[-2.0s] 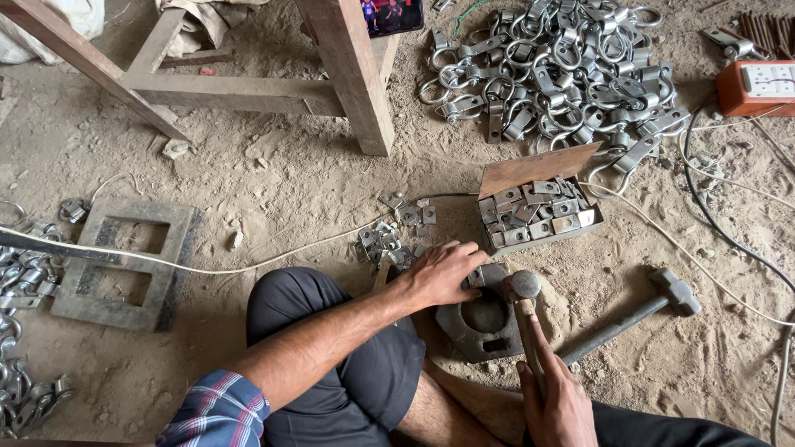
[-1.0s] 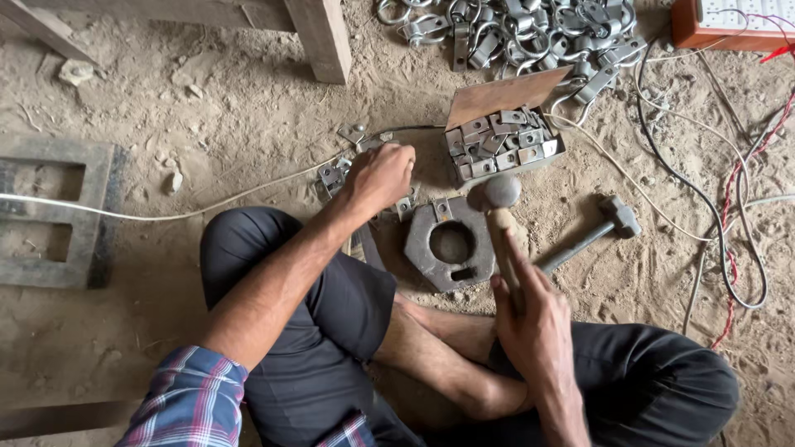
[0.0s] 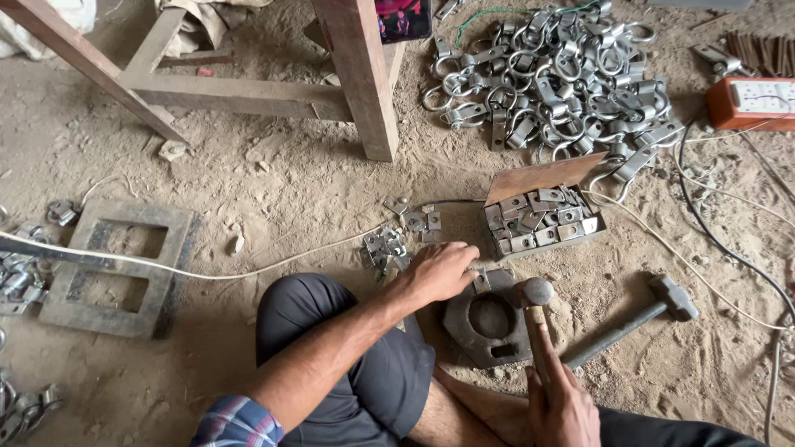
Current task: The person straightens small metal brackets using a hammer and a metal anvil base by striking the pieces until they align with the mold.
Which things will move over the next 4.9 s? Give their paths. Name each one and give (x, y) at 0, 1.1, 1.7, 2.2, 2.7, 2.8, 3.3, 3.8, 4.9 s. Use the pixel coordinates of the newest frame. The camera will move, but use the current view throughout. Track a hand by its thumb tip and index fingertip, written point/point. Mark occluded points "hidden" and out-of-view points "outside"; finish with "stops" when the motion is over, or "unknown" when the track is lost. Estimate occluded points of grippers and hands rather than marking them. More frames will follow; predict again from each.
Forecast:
left hand: (473, 274)/(466, 264) (480, 289)/(477, 271) (484, 291)/(472, 272) (483, 282)/(472, 272) (483, 282)/(475, 272) (481, 283)/(473, 272) (487, 282)/(479, 269) (483, 283)/(476, 271) (471, 220)/(476, 215)
right hand: (526, 367)/(544, 319) (528, 374)/(548, 325) (528, 375)/(548, 324) (530, 376)/(547, 324) (528, 374)/(548, 326) (529, 374)/(548, 326) (531, 376)/(550, 327) (530, 375)/(549, 325) (544, 360)/(552, 310)

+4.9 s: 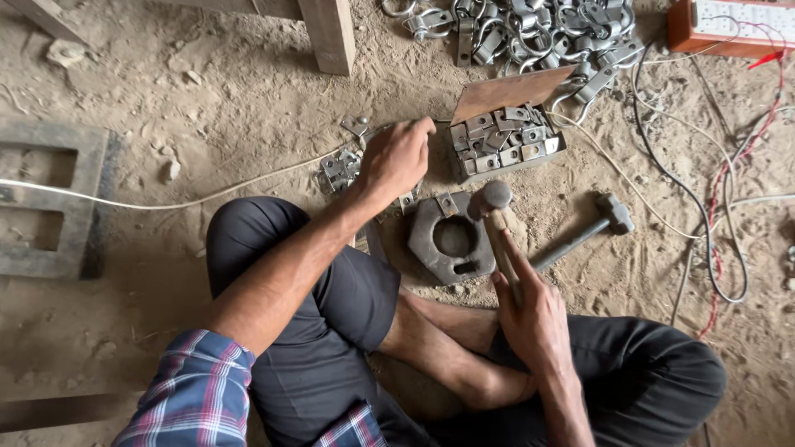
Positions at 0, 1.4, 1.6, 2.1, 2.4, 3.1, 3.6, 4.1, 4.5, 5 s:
ball-peen hammer with wooden handle: (498, 233) (459, 218) (471, 213) (461, 221) (501, 234) (498, 246) stops
left hand: (423, 136)/(429, 131) (415, 141)/(420, 130) (418, 142)/(423, 131) (427, 163)/(435, 161) (443, 184)/(446, 177) (443, 175)/(438, 176) (433, 169)/(432, 162) (427, 171)/(424, 165) stops
right hand: (497, 277)/(507, 229) (461, 258)/(465, 208) (473, 259)/(484, 209) (462, 266)/(467, 211) (497, 276)/(515, 230) (492, 287)/(509, 243) stops

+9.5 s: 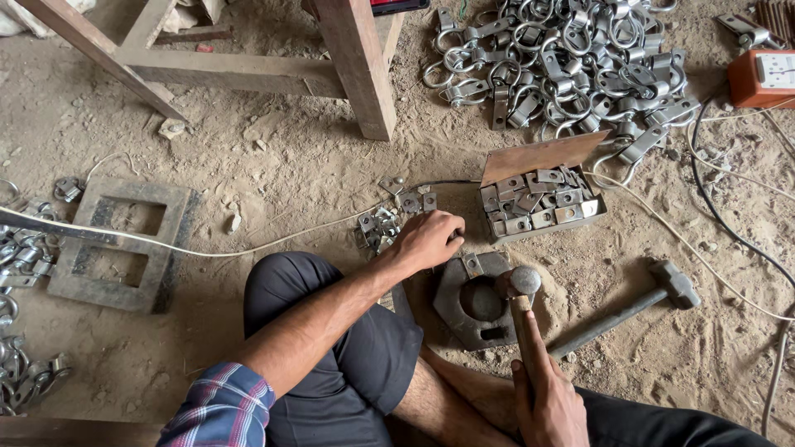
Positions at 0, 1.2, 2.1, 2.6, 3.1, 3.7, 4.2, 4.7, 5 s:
ball-peen hammer with wooden handle: (522, 317) (491, 283) (536, 309) (540, 313) (544, 320) (523, 315) stops
left hand: (462, 240)/(458, 234) (455, 220)/(460, 214) (508, 175)/(521, 167) (538, 179)/(536, 193) (404, 214)/(396, 180) (401, 202)/(403, 207) (397, 202)/(391, 185) (408, 212)/(397, 200) (400, 170)/(403, 166)
right hand: (516, 363)/(531, 308) (495, 329)/(501, 274) (526, 356)/(544, 308) (531, 363)/(552, 312) (533, 364)/(556, 314) (516, 363)/(535, 311) stops

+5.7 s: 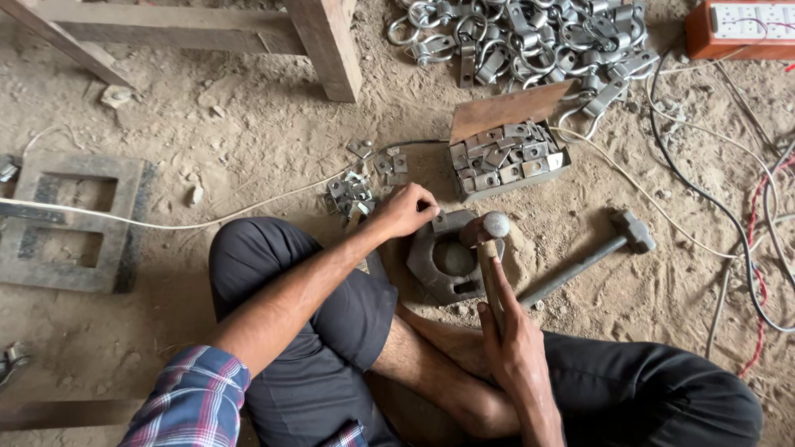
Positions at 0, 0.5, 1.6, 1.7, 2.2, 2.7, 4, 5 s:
ball-peen hammer with wooden handle: (488, 261) (472, 245) (484, 254) stops
left hand: (435, 213)/(434, 212) (427, 198)/(420, 200) (442, 230)/(442, 202) (443, 230)/(444, 202) (446, 228)/(451, 208) (445, 219)/(445, 211) (439, 221)/(455, 208) (434, 216)/(447, 216)
right hand: (483, 307)/(498, 257) (471, 292)/(480, 238) (483, 300)/(492, 249) (482, 302)/(488, 247) (481, 302)/(492, 250) stops

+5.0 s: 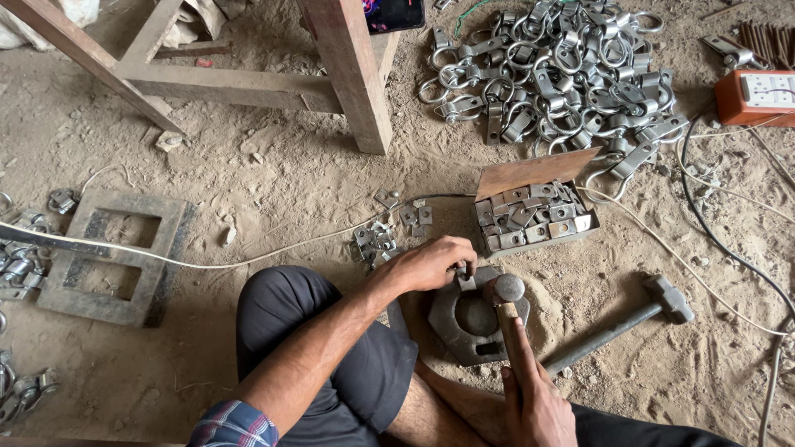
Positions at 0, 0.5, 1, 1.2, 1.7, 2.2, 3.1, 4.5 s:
ball-peen hammer with wooden handle: (508, 322) (508, 322) (508, 322) (508, 323) (506, 321) (515, 317) (491, 294) (519, 315)
small metal bracket with hole: (465, 279) (465, 276) (467, 276) (467, 277) (470, 276) (474, 280) (465, 261) (463, 267)
left hand: (457, 273)/(470, 275) (470, 295)/(475, 264) (466, 294)/(475, 261) (469, 300)/(469, 260) (467, 298)/(461, 265) (451, 252)/(445, 247) (445, 263)/(462, 242) (469, 272)/(466, 251)
right hand: (505, 369)/(520, 318) (505, 369)/(521, 316) (503, 368)/(518, 314) (503, 369)/(517, 314) (504, 370)/(517, 315) (509, 361)/(522, 314) (490, 343)/(502, 294) (513, 363)/(528, 309)

